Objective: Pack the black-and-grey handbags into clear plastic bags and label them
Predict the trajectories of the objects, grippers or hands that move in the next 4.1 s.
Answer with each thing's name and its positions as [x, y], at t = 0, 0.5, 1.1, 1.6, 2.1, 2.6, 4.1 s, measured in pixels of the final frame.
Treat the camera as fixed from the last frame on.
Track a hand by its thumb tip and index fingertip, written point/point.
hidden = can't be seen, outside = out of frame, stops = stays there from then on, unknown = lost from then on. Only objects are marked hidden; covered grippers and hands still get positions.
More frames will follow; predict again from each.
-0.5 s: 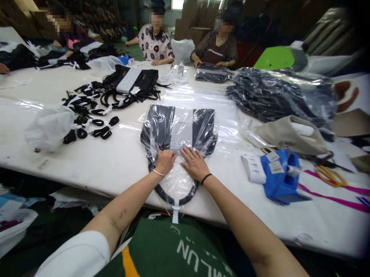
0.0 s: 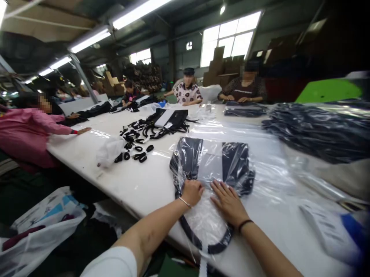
black-and-grey handbag in clear plastic bag: [210, 174] [200, 170] [206, 175] [188, 177] [177, 172] [178, 182] [182, 185]
left hand: [204, 189]/[202, 189] [164, 170]/[161, 161] [181, 190]/[173, 177] [149, 166]/[146, 157] [223, 187]/[228, 180] [224, 208]/[232, 198] [239, 221]/[241, 211]
right hand: [212, 197]/[210, 184] [247, 205]/[251, 195] [232, 210]/[239, 199] [209, 223]/[205, 207] [260, 220]/[255, 212] [230, 207]/[238, 199] unknown

